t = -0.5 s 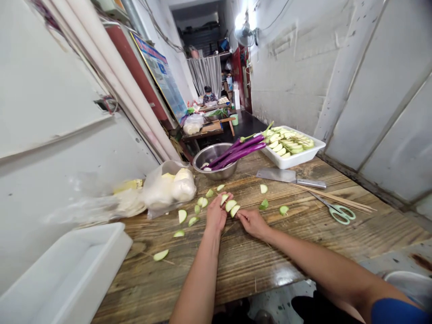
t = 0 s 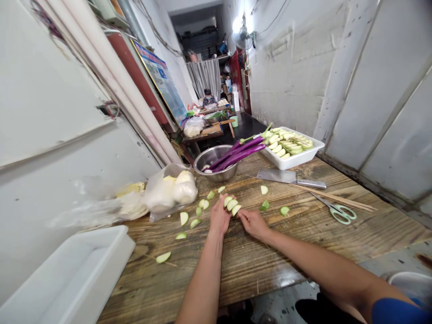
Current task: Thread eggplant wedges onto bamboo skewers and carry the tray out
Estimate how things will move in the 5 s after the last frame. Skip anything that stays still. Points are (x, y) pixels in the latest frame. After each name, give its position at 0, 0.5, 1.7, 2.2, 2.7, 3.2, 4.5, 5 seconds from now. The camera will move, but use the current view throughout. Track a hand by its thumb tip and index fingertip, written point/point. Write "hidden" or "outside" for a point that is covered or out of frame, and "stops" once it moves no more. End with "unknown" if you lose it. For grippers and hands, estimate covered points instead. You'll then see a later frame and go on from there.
bamboo skewer with eggplant wedges: (237, 211) (253, 193) (259, 188) (256, 189) (246, 199) (244, 202) (238, 214) (238, 213)
pale green eggplant wedge: (227, 201) (248, 180) (256, 176) (253, 178) (237, 187) (235, 190) (227, 205) (228, 205)
large pale eggplant wedge: (184, 218) hidden hidden (182, 218) (213, 204) (217, 201) (218, 193) (219, 193)
left hand: (223, 196)/(227, 194) (188, 213)/(188, 207) unknown
right hand: (241, 216)/(239, 223) (254, 198)/(249, 199) (259, 191)/(255, 193) (256, 193)/(252, 195) (248, 204)/(244, 206) (246, 208)/(242, 209) (241, 218)/(239, 224) (241, 217)/(238, 224)

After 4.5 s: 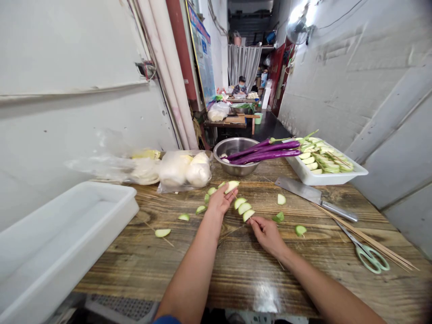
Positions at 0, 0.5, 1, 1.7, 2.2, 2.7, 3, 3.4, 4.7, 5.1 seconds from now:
bamboo skewer with eggplant wedges: (249, 216) (249, 215) (249, 216) (249, 217) (249, 217) (249, 217) (249, 218) (249, 217) (256, 205) (257, 204)
pale green eggplant wedge: (240, 202) (240, 203) (240, 203) (240, 204) (241, 204) (241, 204) (242, 204) (241, 203) (247, 190) (250, 187)
large pale eggplant wedge: (232, 186) (233, 187) (232, 187) (234, 188) (236, 191) (238, 192) (239, 194) (239, 194) (242, 183) (245, 179)
left hand: (229, 184)/(229, 184) (229, 185)/(228, 183) (229, 185)/(228, 183) (231, 186)/(231, 185) (233, 188)/(234, 187) (235, 190)/(236, 189) (235, 191)/(236, 190) (237, 192)/(237, 191) (238, 188)/(245, 187) (252, 195)/(253, 189)
right hand: (251, 221)/(246, 226) (251, 221)/(246, 226) (251, 221)/(246, 227) (251, 223)/(247, 229) (252, 223)/(249, 231) (253, 224)/(248, 230) (252, 224)/(248, 230) (252, 223)/(248, 229) (262, 208)/(259, 214) (261, 206)/(258, 213)

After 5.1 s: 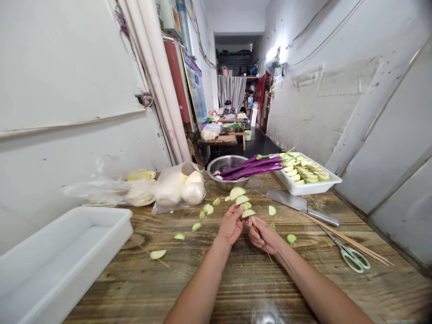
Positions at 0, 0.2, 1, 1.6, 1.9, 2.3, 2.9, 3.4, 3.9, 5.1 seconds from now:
bamboo skewer with eggplant wedges: (249, 215) (248, 214) (246, 213) (245, 220) (247, 218) (245, 220) stops
pale green eggplant wedge: (242, 200) (242, 199) (239, 199) (235, 200) (239, 198) (236, 200) (237, 201) (234, 204) (240, 207) (237, 206)
large pale eggplant wedge: (237, 193) (237, 192) (234, 193) (230, 195) (236, 192) (231, 194) (233, 195) (228, 198) (231, 197) (232, 197)
left hand: (244, 207)/(244, 202) (244, 206)/(244, 202) (243, 208)/(244, 207) (237, 204)/(239, 203) (243, 207)/(244, 207) (239, 204)/(240, 201) (240, 204)/(243, 203) (231, 202)/(233, 199) (237, 203)/(239, 204) (240, 206)/(242, 206)
right hand: (252, 217)/(250, 224) (251, 217)/(248, 224) (249, 221)/(245, 225) (247, 222)/(244, 228) (249, 220)/(246, 226) (248, 222)/(244, 227) (249, 221)/(245, 227) (245, 225)/(242, 231) stops

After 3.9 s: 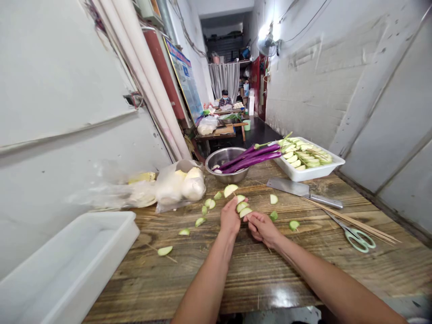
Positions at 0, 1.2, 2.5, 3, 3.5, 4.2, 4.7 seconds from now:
left hand: (236, 196)/(239, 196) (240, 198)/(242, 198) (240, 198)/(243, 199) (241, 199)/(242, 200) (247, 199)/(251, 201) (250, 202)/(250, 198) (247, 201)/(248, 199)

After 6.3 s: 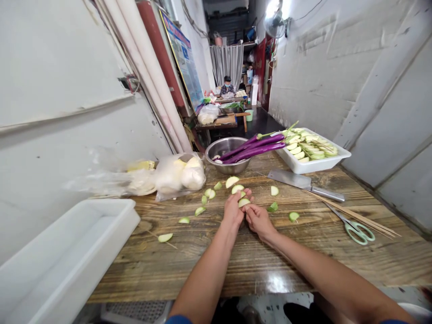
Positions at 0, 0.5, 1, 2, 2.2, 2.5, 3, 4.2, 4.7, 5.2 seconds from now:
bamboo skewer with eggplant wedges: (244, 203) (244, 204) (250, 199) (249, 197) (243, 196) (235, 197) (242, 200) (243, 209) (247, 200) (248, 202)
pale green eggplant wedge: (237, 189) (236, 188) (244, 183) (239, 183) (232, 182) (223, 185) (232, 186) (231, 197) (239, 187) (240, 188)
large pale eggplant wedge: (232, 182) (232, 182) (239, 175) (234, 173) (227, 174) (217, 178) (227, 178) (228, 189) (236, 179) (238, 181)
left hand: (241, 191)/(242, 190) (240, 191)/(241, 190) (249, 192)/(252, 192) (233, 185)/(245, 183) (231, 185)/(236, 182) (224, 186)/(227, 183) (235, 188)/(237, 187) (224, 185)/(228, 184) (242, 189)/(246, 190) (243, 191)/(247, 193)
right hand: (245, 206)/(243, 212) (244, 206)/(243, 213) (250, 201)/(247, 207) (252, 203)/(246, 199) (250, 205)/(245, 201) (247, 209)/(243, 212) (247, 207)/(244, 210) (245, 213)/(242, 218) (249, 205)/(244, 207) (250, 206)/(245, 211)

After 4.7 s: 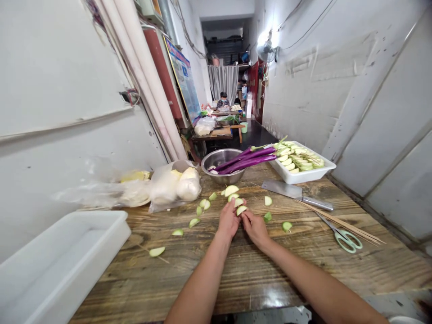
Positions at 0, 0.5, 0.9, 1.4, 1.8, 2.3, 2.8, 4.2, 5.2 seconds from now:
bamboo skewer with eggplant wedges: (242, 211) (243, 213) (240, 216) (240, 216) (237, 220) (244, 213) (242, 212) (236, 221) (236, 222)
pale green eggplant wedge: (234, 197) (234, 198) (232, 201) (235, 201) (227, 210) (236, 200) (236, 200) (226, 210) (224, 212)
large pale eggplant wedge: (231, 190) (232, 192) (227, 194) (228, 194) (223, 200) (233, 194) (233, 193) (222, 203) (220, 206)
left hand: (236, 200)/(240, 200) (238, 201)/(241, 203) (230, 197)/(232, 197) (232, 198)/(235, 198) (219, 195)/(222, 195) (214, 197)/(216, 193) (210, 206)/(206, 204) (205, 198)/(208, 197) (207, 198)/(210, 197)
right hand: (243, 215)/(239, 218) (244, 217)/(239, 221) (242, 220)/(238, 226) (242, 220)/(238, 225) (240, 224)/(237, 231) (244, 216)/(240, 220) (244, 216)/(241, 222) (239, 224)/(236, 230) (238, 226)/(235, 232)

